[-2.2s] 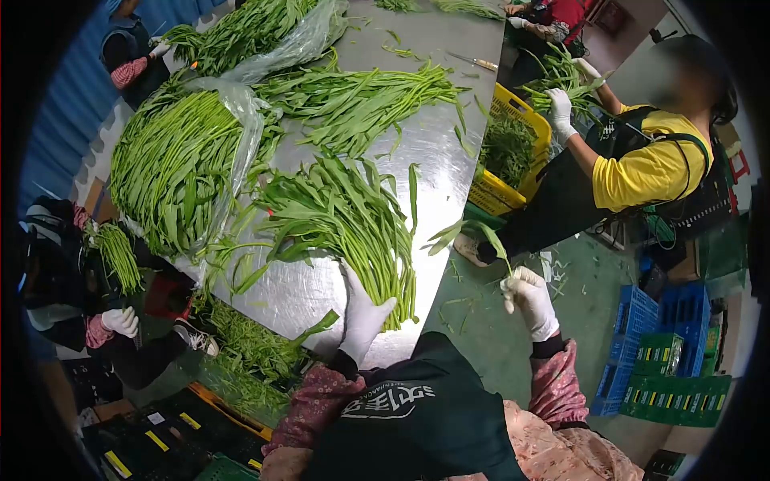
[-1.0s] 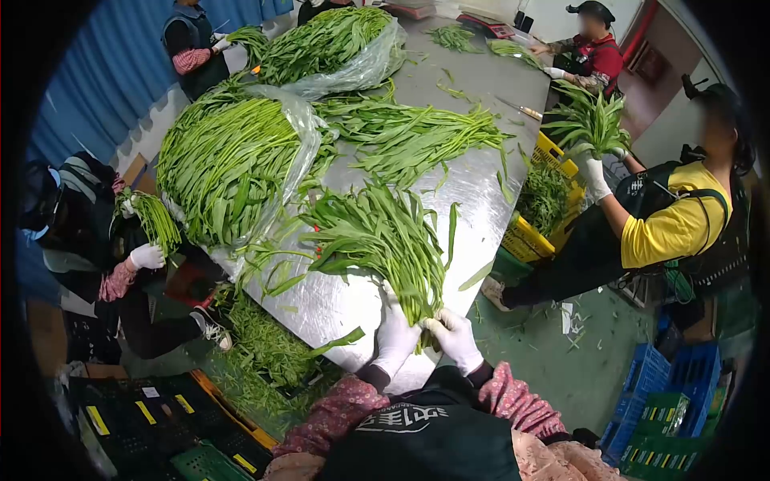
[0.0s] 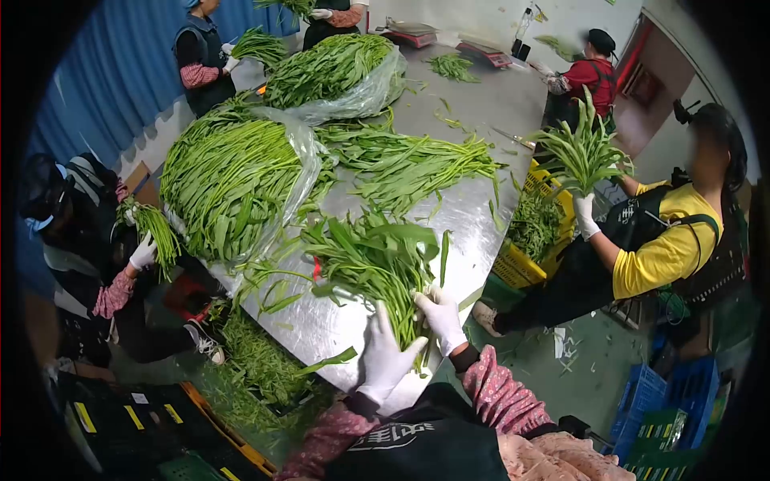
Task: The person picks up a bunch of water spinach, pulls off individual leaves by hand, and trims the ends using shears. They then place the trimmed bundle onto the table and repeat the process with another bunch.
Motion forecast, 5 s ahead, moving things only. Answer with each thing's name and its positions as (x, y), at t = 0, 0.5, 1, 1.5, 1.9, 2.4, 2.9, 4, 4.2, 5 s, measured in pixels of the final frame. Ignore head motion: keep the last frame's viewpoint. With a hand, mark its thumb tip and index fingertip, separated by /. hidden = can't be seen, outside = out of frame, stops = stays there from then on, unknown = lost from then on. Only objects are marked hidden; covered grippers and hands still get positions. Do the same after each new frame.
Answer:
bunch of water spinach: (379, 267) (375, 272) (372, 275) (378, 275) (376, 272) (367, 268) (365, 274) (374, 275) (371, 269) (375, 269)
left hand: (419, 340)/(379, 304) (406, 336)/(385, 334) (381, 334)/(380, 333) (358, 330)/(361, 332) (358, 329)/(359, 326) (363, 329)/(363, 324) (389, 328)/(375, 320) (378, 322)/(371, 310) (400, 335)/(367, 310) (400, 337)/(393, 308)
right hand: (415, 295)/(417, 302) (416, 290)/(414, 290) (395, 310)/(404, 293) (430, 295)/(428, 283) (454, 287)/(447, 277) (337, 296)/(337, 278) (392, 277)/(392, 272) (410, 319)/(410, 304) (368, 322)/(375, 306) (409, 319)/(413, 320)

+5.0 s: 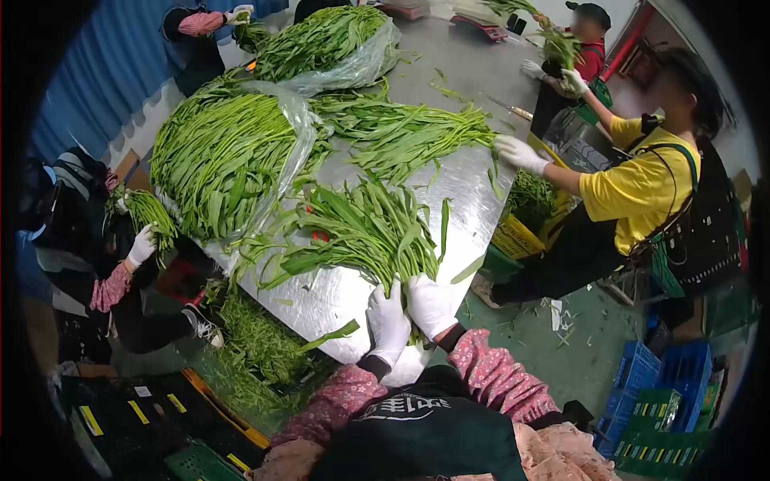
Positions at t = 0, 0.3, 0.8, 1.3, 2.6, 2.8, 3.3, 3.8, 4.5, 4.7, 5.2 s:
bunch of water spinach: (375, 238) (370, 237) (375, 243) (381, 244) (351, 280) (345, 281) (332, 263) (317, 248) (333, 252) (333, 254) (286, 280)
left hand: (403, 308)/(394, 278) (403, 309)/(393, 277) (384, 311)/(368, 294) (413, 298)/(391, 290) (392, 351)/(384, 331) (374, 340)/(372, 323) (348, 316)/(366, 294) (328, 287)/(351, 272) (360, 310)/(370, 296) (364, 329)/(364, 315) (301, 361)/(317, 341)
right hand: (412, 289)/(415, 290) (407, 287)/(414, 287) (372, 322)/(375, 303) (426, 310)/(429, 311) (374, 384)/(382, 342) (372, 389)/(381, 333) (375, 356)/(370, 330) (403, 362)/(413, 309) (370, 371)/(365, 337) (391, 338)/(384, 311) (495, 192)/(487, 180)

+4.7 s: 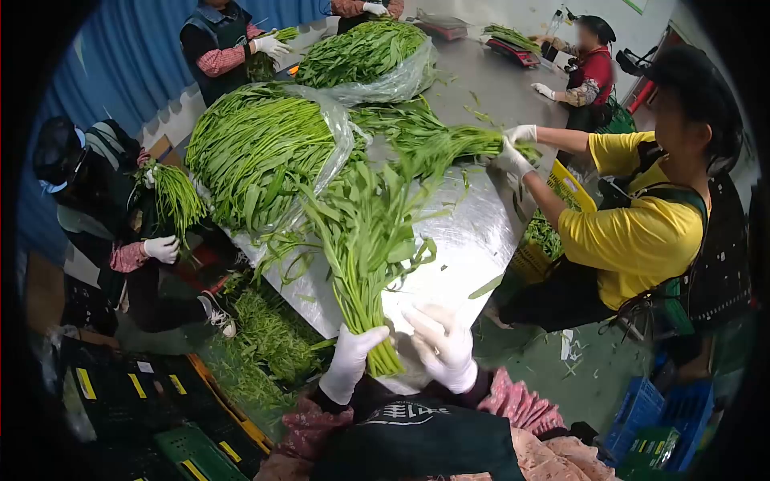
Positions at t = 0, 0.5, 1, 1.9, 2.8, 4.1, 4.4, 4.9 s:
bunch of water spinach: (365, 255) (319, 272) (276, 248) (322, 246) (178, 312) (434, 255) (441, 255) (447, 276)
left hand: (386, 328)/(386, 316) (323, 351)/(340, 334) (275, 341)/(306, 281) (321, 344)/(356, 282) (214, 373)/(220, 360) (481, 331)/(446, 290) (495, 309)/(464, 274) (484, 355)/(484, 345)
right hand: (411, 337)/(409, 310) (519, 211)/(513, 200) (439, 330)/(437, 311) (433, 334)/(430, 322) (383, 382)/(379, 366) (456, 321)/(439, 311) (482, 300)/(457, 290) (501, 316)/(460, 305)

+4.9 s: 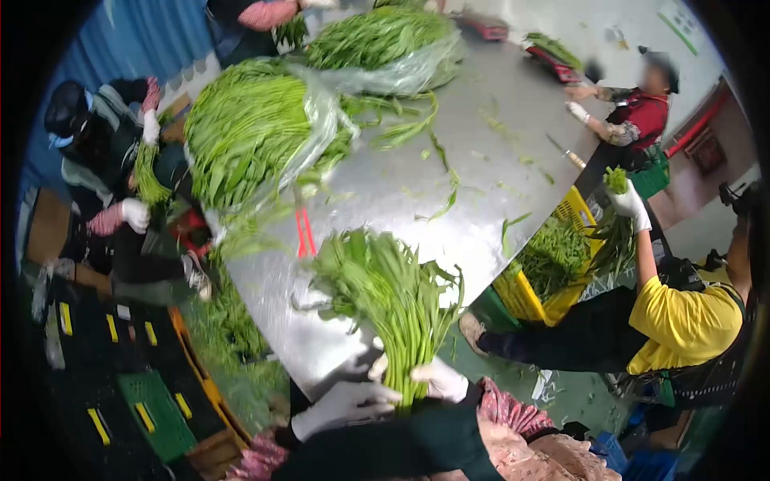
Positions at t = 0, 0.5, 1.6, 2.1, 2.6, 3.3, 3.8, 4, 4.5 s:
bunch of water spinach: (395, 301) (470, 221) (501, 119) (508, 116) stops
single water spinach stalk: (410, 127) (410, 127) (410, 127) (410, 127) (410, 127) (409, 163) (300, 255) (248, 261) (142, 290)
left hand: (387, 406)/(394, 394) (396, 300)/(396, 288) (443, 319)/(445, 290) unknown
right hand: (413, 375)/(381, 344) (491, 255)/(476, 230) (520, 131)/(517, 120) unknown

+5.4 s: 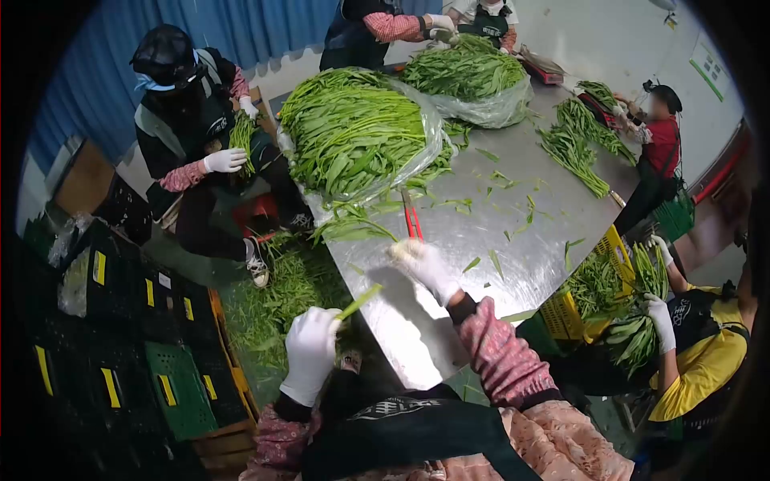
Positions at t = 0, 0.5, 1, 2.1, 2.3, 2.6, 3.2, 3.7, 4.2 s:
red-handled knife: (413, 221) (409, 238) (317, 286) (432, 292) (432, 292) (432, 292) (432, 292) (432, 292) (425, 286)
single water spinach stalk: (343, 315) (285, 286) (283, 274) (283, 231) (386, 235) (495, 279) (593, 171) hidden hidden
left hand: (339, 323)/(337, 316) (280, 287)/(291, 283) (280, 279)/(277, 275) (245, 219)/(261, 212) (403, 303)/(414, 301) (452, 349)/(474, 330) (463, 354)/(476, 335) (459, 355)/(474, 334) (460, 359)/(468, 348)
right hand: (393, 254)/(390, 255) (403, 252)/(408, 242) (328, 303)/(315, 272) (366, 297)/(356, 299) (394, 287)/(375, 286) (489, 301)/(480, 292) (606, 195)/(606, 193) (579, 184)/(584, 171) (435, 300)/(442, 280)

